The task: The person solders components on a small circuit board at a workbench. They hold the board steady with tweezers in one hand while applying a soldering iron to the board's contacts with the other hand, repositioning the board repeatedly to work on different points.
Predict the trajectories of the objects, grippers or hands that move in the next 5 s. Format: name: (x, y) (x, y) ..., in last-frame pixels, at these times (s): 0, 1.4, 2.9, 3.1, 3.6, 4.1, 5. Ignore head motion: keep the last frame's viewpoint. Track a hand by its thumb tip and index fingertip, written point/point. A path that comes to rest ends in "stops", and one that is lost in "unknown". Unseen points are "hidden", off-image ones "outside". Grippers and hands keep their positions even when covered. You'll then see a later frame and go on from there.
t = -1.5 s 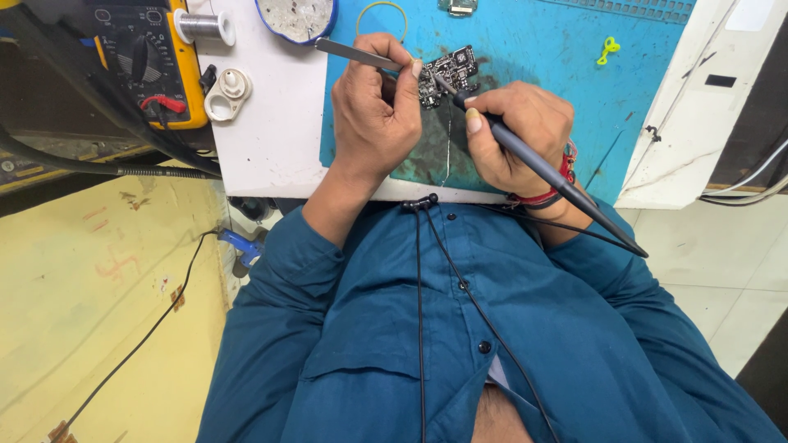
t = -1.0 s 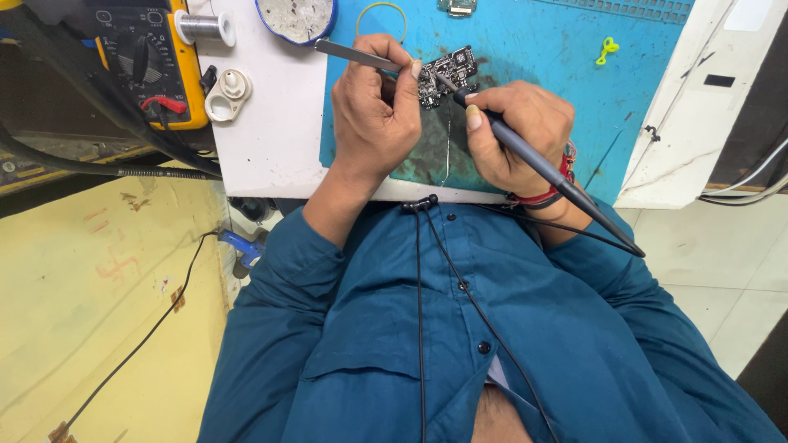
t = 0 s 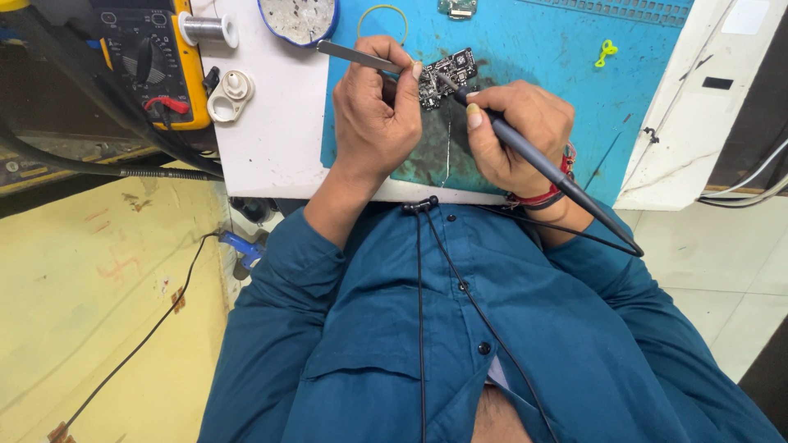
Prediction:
grey soldering iron: (521, 148) (576, 75) (544, 114) (541, 116) (539, 119) (539, 122) (541, 97)
metal tweezers: (364, 58) (329, 49) (353, 55) (345, 58) (357, 58) stops
left hand: (413, 63)/(403, 60) (390, 49)/(376, 43) (408, 62)/(395, 57) stops
right hand: (473, 103)/(477, 101) (527, 32)/(535, 22) (488, 89)/(492, 88) (482, 94)/(488, 90) (479, 99)/(485, 94) (480, 100)/(487, 95) (493, 72)/(511, 43)

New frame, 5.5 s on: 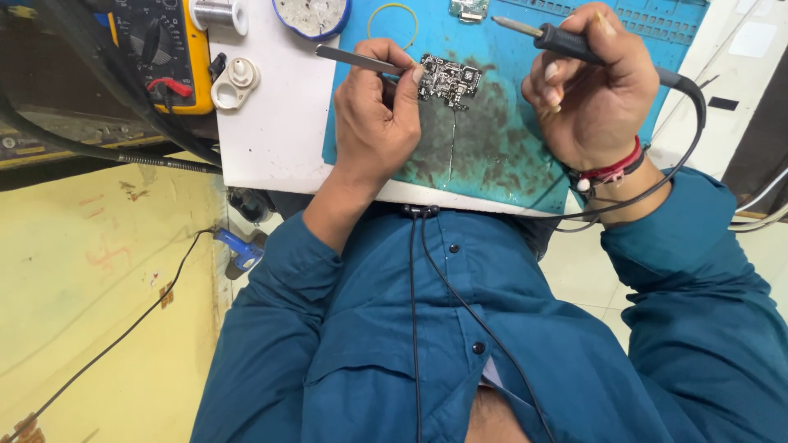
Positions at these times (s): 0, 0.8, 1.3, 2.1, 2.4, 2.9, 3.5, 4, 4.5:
grey soldering iron: (609, 57) (603, 76) (542, 149) (536, 146) stops
right hand: (609, 28)/(577, 48) (551, 53)/(551, 51) (479, 118)/(491, 109) (472, 117)/(482, 108) stops

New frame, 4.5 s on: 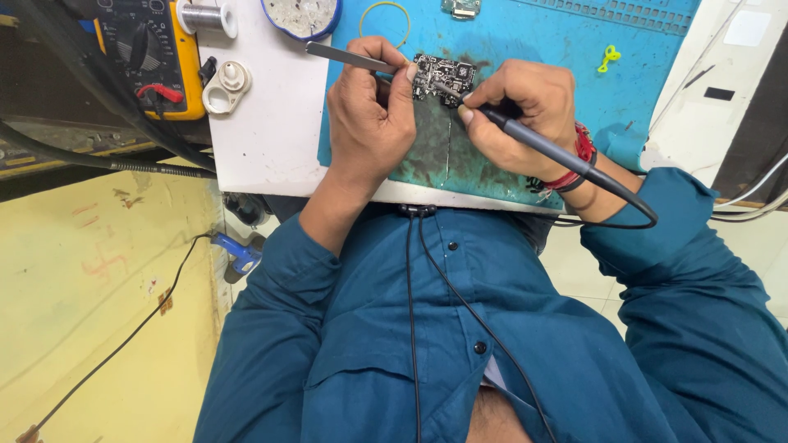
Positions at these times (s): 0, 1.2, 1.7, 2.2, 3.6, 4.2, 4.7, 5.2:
grey soldering iron: (533, 139) (496, 111) (506, 106) (541, 110) stops
right hand: (469, 109)/(477, 102) (456, 105)/(465, 71) (470, 96)/(496, 37) (476, 91)/(479, 83) stops

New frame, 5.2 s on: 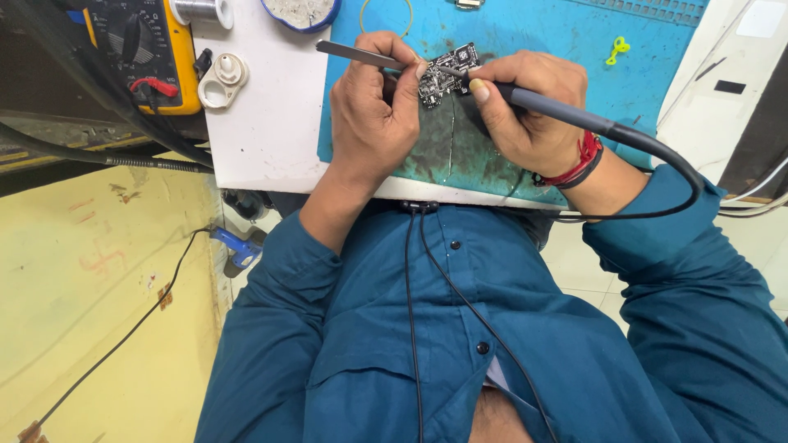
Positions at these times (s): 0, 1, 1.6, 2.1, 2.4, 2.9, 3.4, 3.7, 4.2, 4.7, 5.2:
small black circuit board: (448, 74) (448, 74) (450, 77) (449, 75) (450, 76) (448, 75) (449, 77) (451, 77) (441, 82) stops
grey soldering iron: (543, 106) (545, 109) (545, 106) (545, 108) (544, 108) (543, 109) (544, 109) (544, 108) (481, 118) (537, 102) (542, 113)
right hand: (477, 81)/(479, 76) (480, 83)/(483, 81) (482, 83)/(483, 80) (482, 84)/(482, 81) (483, 84)/(483, 83) (482, 85)/(483, 83) (482, 84)/(482, 82) (492, 78)/(486, 64) (446, 108)/(457, 66) (494, 82)/(502, 50) (484, 88)/(484, 88)

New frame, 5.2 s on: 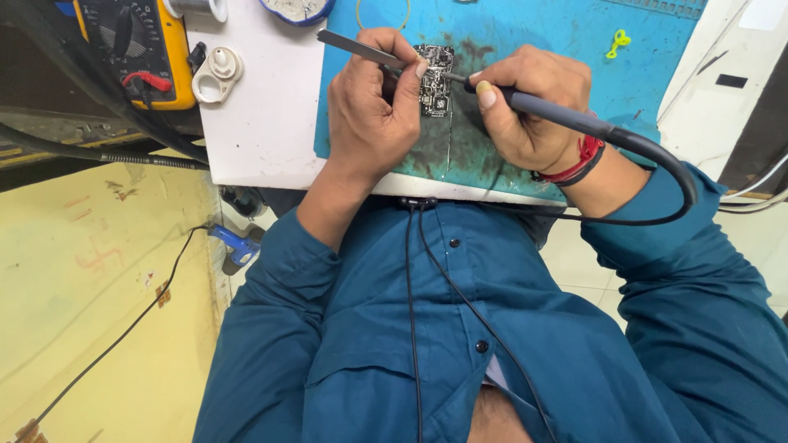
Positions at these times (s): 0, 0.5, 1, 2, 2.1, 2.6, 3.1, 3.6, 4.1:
grey soldering iron: (542, 108) (544, 111) (558, 98) (538, 141) (539, 140) (537, 141) (536, 146) (537, 145) (528, 144)
right hand: (482, 83)/(483, 82) (483, 83)/(485, 85) (494, 74)/(496, 67) (483, 101)/(492, 93) (484, 100)/(494, 94) (480, 101)/(489, 96) (481, 106)/(492, 103) (483, 103)/(493, 99) (487, 98)/(507, 87)

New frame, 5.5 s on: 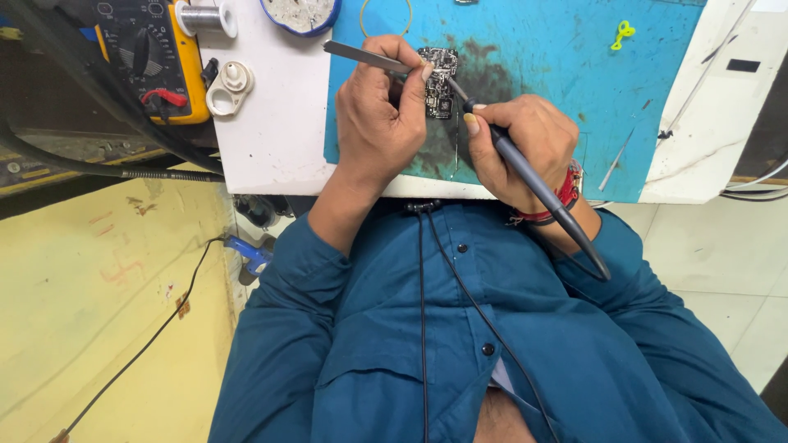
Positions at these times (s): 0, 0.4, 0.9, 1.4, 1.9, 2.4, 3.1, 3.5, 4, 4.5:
metal tweezers: (371, 58) (368, 55) (360, 44) stops

